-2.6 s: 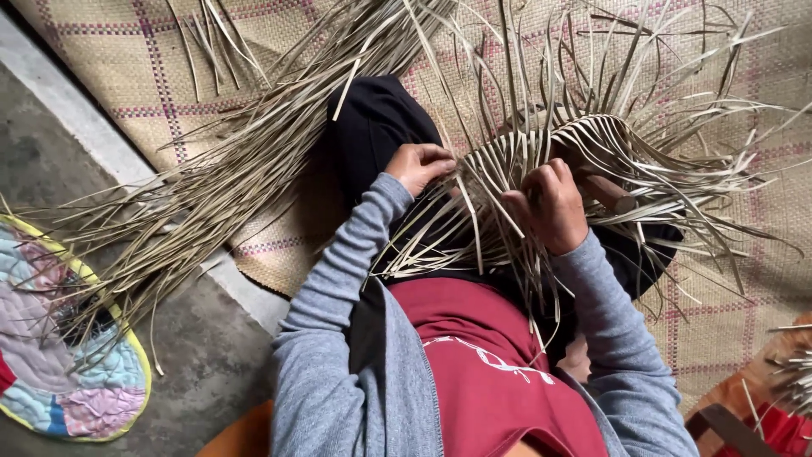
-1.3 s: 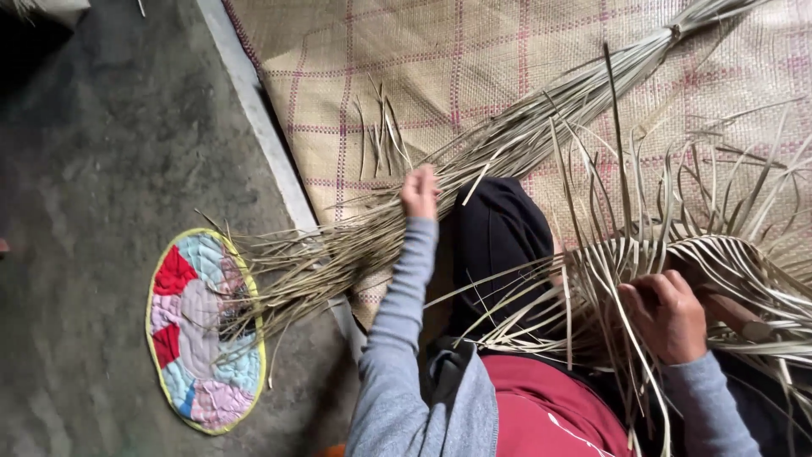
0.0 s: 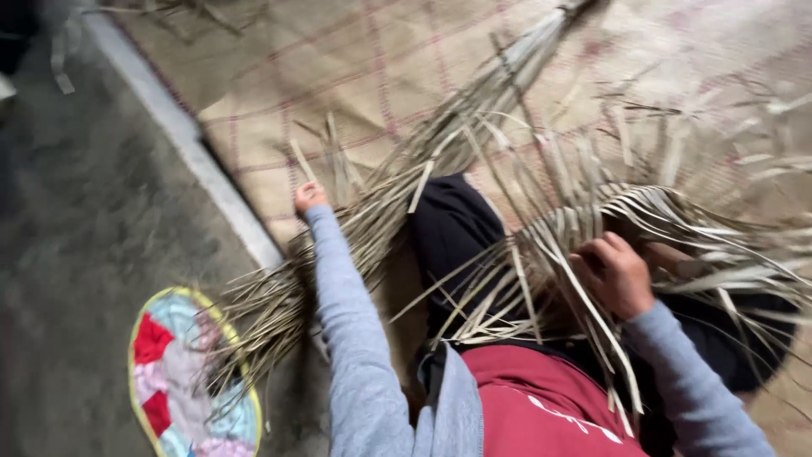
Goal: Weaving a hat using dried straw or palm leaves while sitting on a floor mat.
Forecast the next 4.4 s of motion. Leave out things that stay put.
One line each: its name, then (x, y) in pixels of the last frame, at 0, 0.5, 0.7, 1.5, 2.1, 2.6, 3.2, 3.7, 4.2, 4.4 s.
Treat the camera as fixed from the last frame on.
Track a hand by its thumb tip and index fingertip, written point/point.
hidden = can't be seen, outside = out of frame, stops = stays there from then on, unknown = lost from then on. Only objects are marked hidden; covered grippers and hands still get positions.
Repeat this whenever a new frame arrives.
partly woven straw hat: (609, 235) (626, 239) (621, 237) (633, 238) stops
short dried straw strip: hidden hidden hidden hidden (344, 162) (228, 166) (339, 186) (351, 173) (338, 196) (338, 199)
left hand: (318, 178)/(309, 171) (339, 191)/(337, 190) (339, 179)/(339, 181) (358, 171)/(357, 184) (364, 172)/(362, 180) (282, 175)/(285, 174) (338, 186)/(333, 189) (388, 157)/(378, 158) (338, 200)/(329, 195) (338, 203)/(332, 197)
right hand: (572, 259)/(581, 252) (588, 262)/(598, 252) (589, 262)/(598, 252) (595, 269)/(605, 260) stops

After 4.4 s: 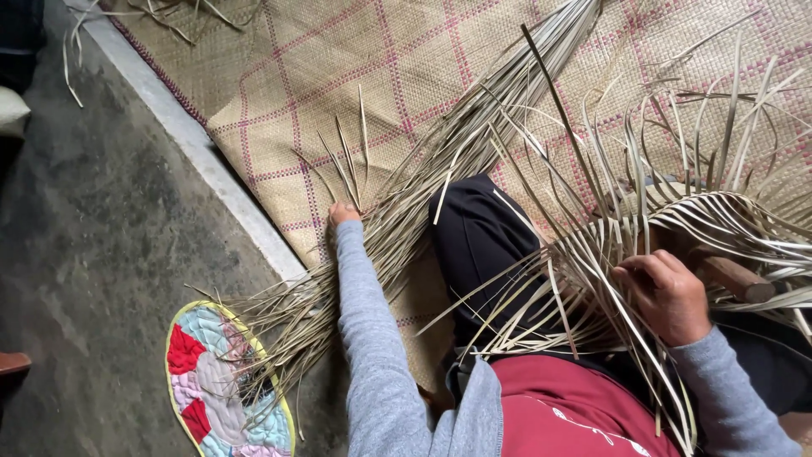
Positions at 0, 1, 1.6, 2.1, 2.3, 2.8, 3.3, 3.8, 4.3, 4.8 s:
partly woven straw hat: (660, 241) (655, 252) (655, 252) (655, 252) (655, 252) (650, 240) (636, 237) stops
short dried straw strip: (348, 199) (573, 269) (608, 274) (693, 324) (646, 301) (545, 264) (544, 269) (548, 289) (541, 267) (535, 260)
left hand: (348, 204)/(341, 198) (571, 266)/(583, 272) (594, 329)/(601, 343) (582, 335)/(583, 339) (525, 256)/(516, 250) (550, 247)/(551, 247) (550, 261)/(545, 258) (546, 265)/(543, 262) (549, 251)/(550, 241) (546, 251)/(544, 239)
right hand: (618, 275)/(629, 266) (594, 254)/(582, 263) (634, 202)/(634, 215) (625, 315)/(609, 304) (625, 271)/(612, 262) (570, 267)/(568, 265) (576, 295)/(576, 305) (563, 282)/(557, 270) (550, 268)/(555, 268) (558, 271)/(567, 269)

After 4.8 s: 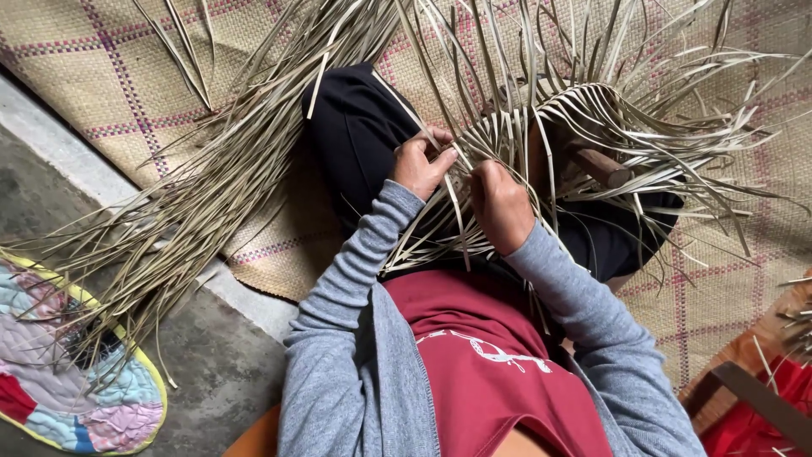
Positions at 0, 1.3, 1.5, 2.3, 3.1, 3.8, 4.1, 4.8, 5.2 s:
short dried straw strip: (441, 165) (451, 161) (452, 166) stops
left hand: (451, 153)/(451, 139) (463, 152)/(460, 146) (461, 155)/(458, 147) (462, 154)/(460, 143) (463, 156)/(462, 144) (463, 157)/(463, 146) (465, 156)/(464, 146) (465, 154)/(461, 149) (466, 154)/(463, 153)
right hand: (466, 179)/(476, 177) (477, 162)/(478, 170) stops

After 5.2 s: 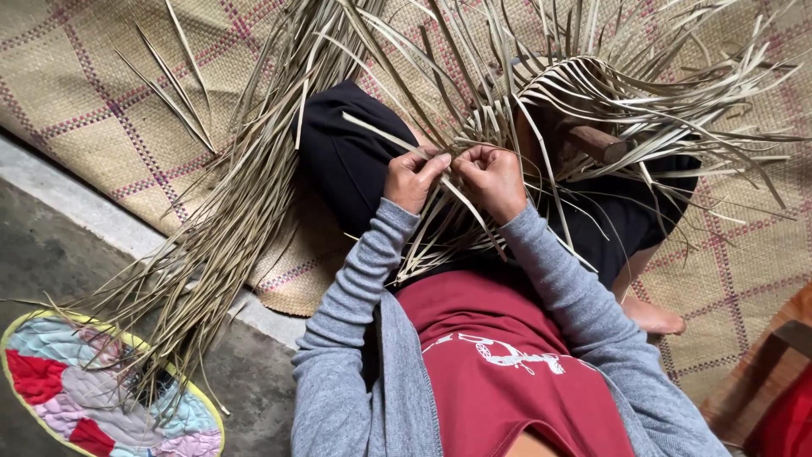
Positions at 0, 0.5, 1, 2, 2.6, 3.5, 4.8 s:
right hand: (459, 166)/(459, 166) (461, 170)/(462, 169) (457, 168)/(458, 171) (460, 170)/(461, 173) (455, 174)/(448, 171) (439, 139)/(436, 137) (455, 161)/(455, 169)

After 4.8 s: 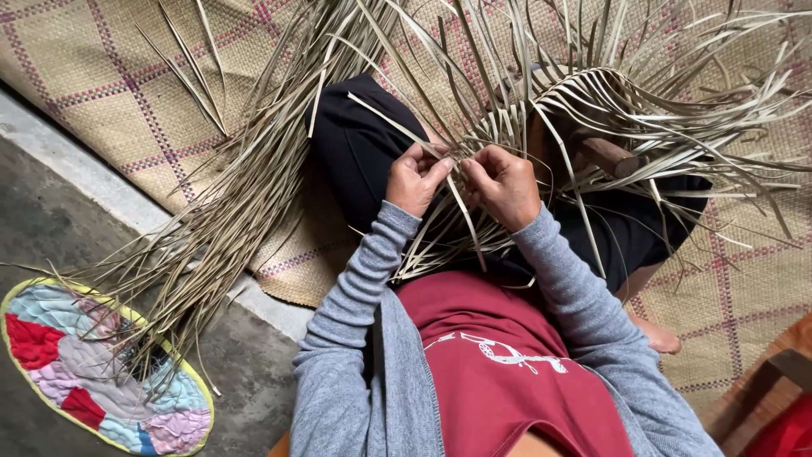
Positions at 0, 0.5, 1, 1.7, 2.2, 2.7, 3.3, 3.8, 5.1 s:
left hand: (453, 163)/(447, 150) (455, 162)/(449, 152) (455, 158)/(449, 155) (451, 156)/(453, 155) (452, 155)/(453, 157) (450, 153)/(450, 172) (453, 150)/(453, 165) (447, 151)/(452, 165) (449, 158)/(451, 151)
right hand: (467, 163)/(466, 171) (467, 168)/(468, 176) (465, 161)/(466, 172) (465, 161)/(468, 164) (467, 164)/(469, 165) (466, 160)/(467, 163) (468, 164)/(474, 168) (464, 165)/(467, 162) (432, 111)/(444, 111)

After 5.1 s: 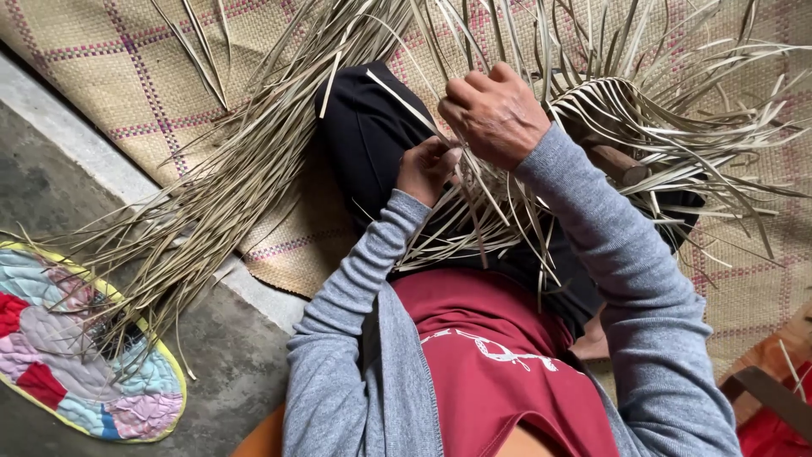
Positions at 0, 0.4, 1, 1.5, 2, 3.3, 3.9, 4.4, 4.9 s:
left hand: (459, 155)/(461, 148) (460, 149)/(452, 164) (459, 152)/(460, 152) (461, 151)/(456, 145) (455, 149)/(450, 142) (462, 147)/(457, 146) stops
right hand: (448, 105)/(459, 107) (432, 81)/(436, 80) (395, 33)/(413, 33) (483, 107)/(487, 108) (457, 137)/(463, 133) (447, 115)/(442, 106) (450, 124)/(439, 102) (445, 127)/(449, 115) (444, 133)/(454, 116)

